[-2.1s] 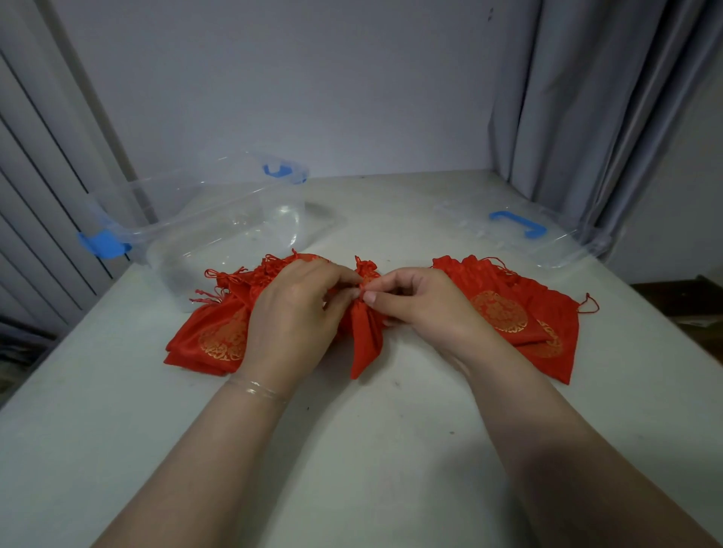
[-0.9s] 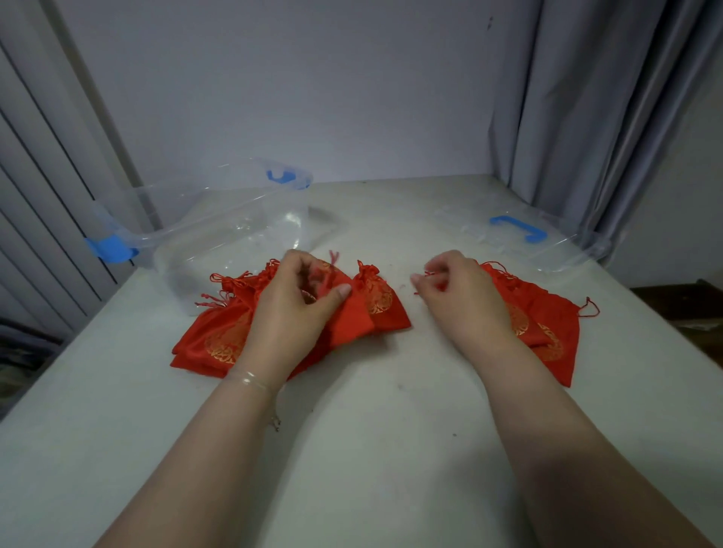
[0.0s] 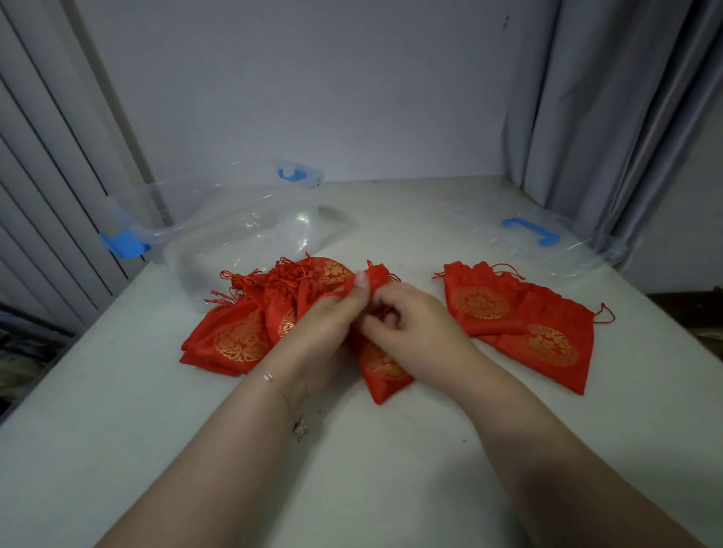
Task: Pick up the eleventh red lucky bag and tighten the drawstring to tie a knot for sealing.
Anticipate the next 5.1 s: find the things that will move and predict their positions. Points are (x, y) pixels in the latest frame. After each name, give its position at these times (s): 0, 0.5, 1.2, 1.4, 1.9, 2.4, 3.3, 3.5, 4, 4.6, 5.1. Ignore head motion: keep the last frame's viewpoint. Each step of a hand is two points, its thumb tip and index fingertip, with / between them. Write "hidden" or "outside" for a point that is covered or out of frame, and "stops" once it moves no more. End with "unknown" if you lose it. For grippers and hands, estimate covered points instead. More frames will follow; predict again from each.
red lucky bag with gold emblem: (382, 364) (383, 345) (416, 316) (407, 324) (392, 375) (387, 373) (393, 370) (390, 364) (385, 359) (397, 370) (402, 364)
left hand: (370, 273)/(398, 305) (335, 266)/(370, 289) (349, 254)/(356, 307) (353, 248)/(383, 296) (367, 276)/(381, 309) (362, 314)/(362, 318) (377, 305)/(379, 305) (368, 300)/(370, 298) (355, 298)/(356, 291) (376, 318)/(381, 310) (385, 298)/(387, 296)
right hand: (361, 316)/(363, 316) (394, 283)/(395, 299) (462, 247)/(463, 265) (439, 258)/(439, 269) (405, 299)/(409, 316) (354, 308)/(360, 324) (390, 287)/(385, 299) (389, 292)/(386, 300) (407, 296)/(405, 281) (385, 301)/(369, 291) (391, 306)/(377, 299)

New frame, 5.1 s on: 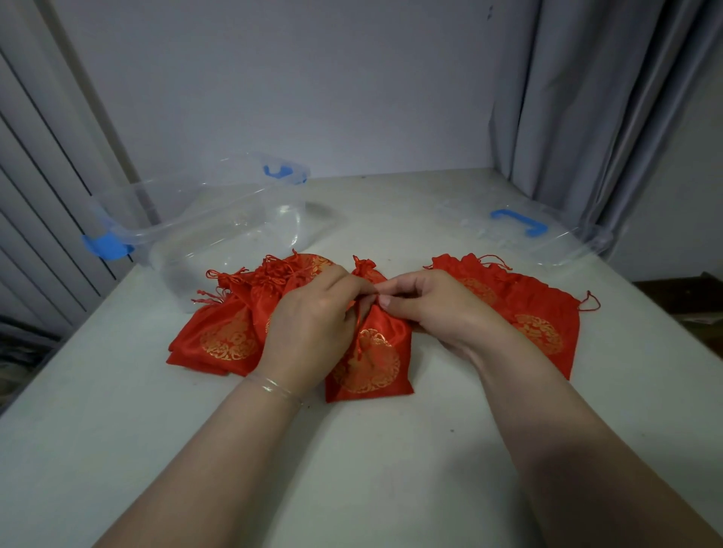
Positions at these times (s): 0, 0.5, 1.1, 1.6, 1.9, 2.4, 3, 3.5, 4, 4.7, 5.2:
red lucky bag with gold emblem: (373, 355) (373, 346) (375, 360) (355, 352) (354, 359) (358, 359) (351, 344) (361, 356) (361, 352) (364, 344) (368, 343)
left hand: (370, 292)/(372, 290) (361, 289)/(356, 300) (387, 302)/(379, 310) (363, 283)/(358, 289) (361, 307)/(362, 303) (358, 303)/(370, 295) (352, 285)/(351, 276) (365, 299)/(364, 289) (355, 288)/(361, 285) (355, 283)/(360, 286) (359, 287)/(361, 292)
right hand: (376, 300)/(362, 293) (393, 278)/(393, 286) (384, 286)/(382, 290) (380, 285)/(375, 284) (360, 292)/(358, 298) (348, 303)/(336, 273) (364, 300)/(357, 266) (368, 290)/(365, 302) (365, 274)/(367, 290) (383, 283)/(386, 289) (390, 279)/(394, 275)

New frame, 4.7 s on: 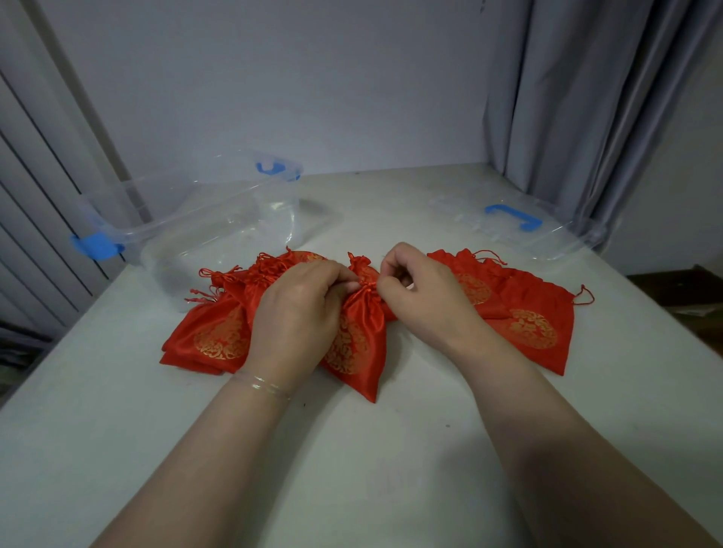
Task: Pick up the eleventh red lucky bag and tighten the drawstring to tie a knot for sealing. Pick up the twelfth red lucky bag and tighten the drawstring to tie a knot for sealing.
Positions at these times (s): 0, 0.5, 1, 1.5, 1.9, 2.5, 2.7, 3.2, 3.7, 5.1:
red lucky bag with gold emblem: (357, 341) (361, 340) (302, 301) (301, 348) stops
red lucky bag with gold emblem: (474, 284) (474, 284) (445, 280) (372, 232) (345, 325) (367, 325) (373, 320) (368, 334) (356, 332) (353, 314)
left hand: (349, 280)/(354, 283) (353, 283)/(356, 288) (276, 275)/(273, 257) (352, 264)/(359, 283) (343, 272)/(359, 274) (296, 255)/(314, 308) (299, 245)/(316, 302) (340, 260)/(379, 296) (343, 281)/(353, 278) (334, 273)/(331, 264)
right hand: (378, 279)/(380, 285) (384, 275)/(388, 271) (437, 293)/(454, 282) (399, 253)/(395, 251) (358, 256)/(356, 228) (397, 246)/(408, 282) (407, 250)/(417, 274) (383, 281)/(396, 288) (375, 263)/(385, 284) (387, 247)/(402, 274)

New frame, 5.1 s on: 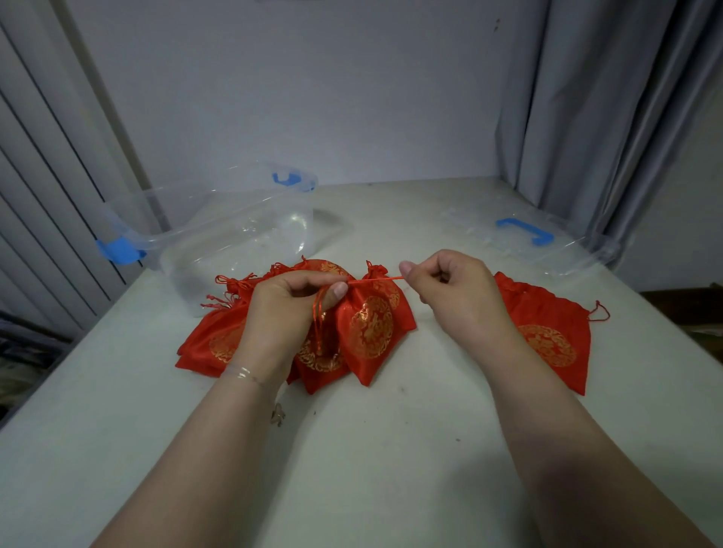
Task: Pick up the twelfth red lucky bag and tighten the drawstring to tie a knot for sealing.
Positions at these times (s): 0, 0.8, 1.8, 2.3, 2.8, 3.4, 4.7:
red lucky bag with gold emblem: (368, 325) (386, 358) (379, 361) (379, 360) (357, 351) (357, 356) (375, 344)
left hand: (347, 284)/(345, 274) (363, 297)/(361, 288) (375, 306)/(368, 314) (388, 295)/(381, 309) (367, 286)/(366, 288) (366, 297)/(368, 296) (367, 303)/(363, 292)
right hand: (400, 260)/(414, 286) (375, 289)/(363, 279) (393, 298)/(394, 298) (384, 288)/(382, 292) (378, 285)/(377, 286) (373, 284)/(359, 274) (372, 290)/(369, 292)

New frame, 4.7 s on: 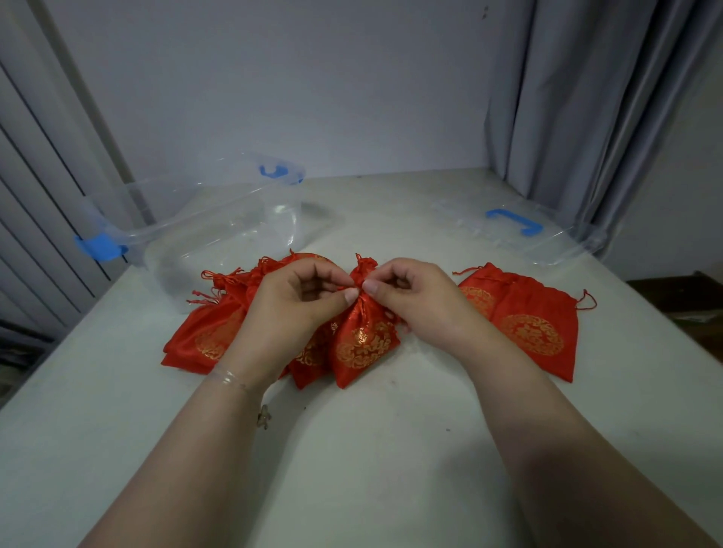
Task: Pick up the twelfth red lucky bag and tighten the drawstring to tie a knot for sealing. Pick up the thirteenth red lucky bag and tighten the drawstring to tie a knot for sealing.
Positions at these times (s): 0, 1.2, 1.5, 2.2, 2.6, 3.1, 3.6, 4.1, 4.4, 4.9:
red lucky bag with gold emblem: (365, 337) (371, 347) (374, 353) (366, 353) (366, 338) (341, 280) (339, 286) (310, 268) stops
red lucky bag with gold emblem: (534, 327) (534, 327) (534, 327) (534, 327) (534, 327) (534, 327) (563, 321) (361, 284) (350, 329) (353, 345)
left hand: (356, 296)/(352, 285) (366, 293)/(367, 292) (363, 297)/(365, 295) (362, 289)/(358, 291) (353, 284)/(350, 287) (315, 271)/(326, 260) (314, 268)/(315, 260) (358, 264)/(385, 288) (332, 270)/(358, 287) (321, 262)/(348, 279)
right hand: (361, 283)/(358, 285) (372, 296)/(354, 283) (377, 305)/(362, 294) (374, 289)/(373, 290) (380, 278)/(379, 274) (452, 268)/(459, 256) (502, 301)/(507, 276) (395, 288)/(380, 259) (366, 283)/(346, 263) (382, 281)/(393, 303)

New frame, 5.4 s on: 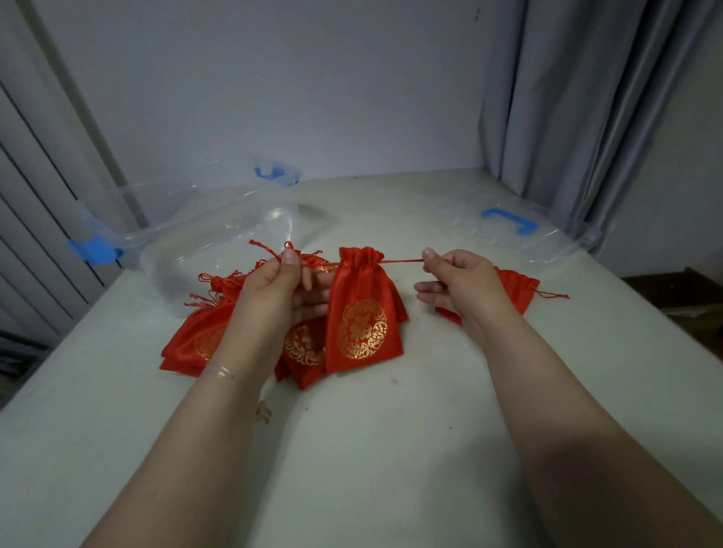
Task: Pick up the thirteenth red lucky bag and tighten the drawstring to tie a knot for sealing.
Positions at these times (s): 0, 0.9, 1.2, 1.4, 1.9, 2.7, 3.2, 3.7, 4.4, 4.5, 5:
red lucky bag with gold emblem: (363, 316) (355, 361) (347, 360) (341, 358) (355, 356) (399, 362) (352, 363) (363, 351) (363, 338) (376, 344) (341, 357)
left hand: (293, 248)/(310, 283) (335, 274)/(353, 292) (354, 309)/(353, 296) (332, 303)/(344, 307) (356, 304)/(363, 301) (361, 314)/(359, 301) (348, 295)/(360, 286) (352, 294)/(358, 293) (352, 271)/(351, 285) (365, 277)/(371, 290) (361, 309)/(362, 291)
right hand: (422, 250)/(428, 268) (403, 272)/(416, 289) (357, 277)/(366, 285) (338, 286)/(341, 303) (360, 291)/(368, 303) (367, 302)/(354, 297) (366, 300)/(356, 294) (382, 295)/(385, 295) (387, 285)/(384, 289) (377, 293)/(378, 297) (356, 294)/(354, 293)

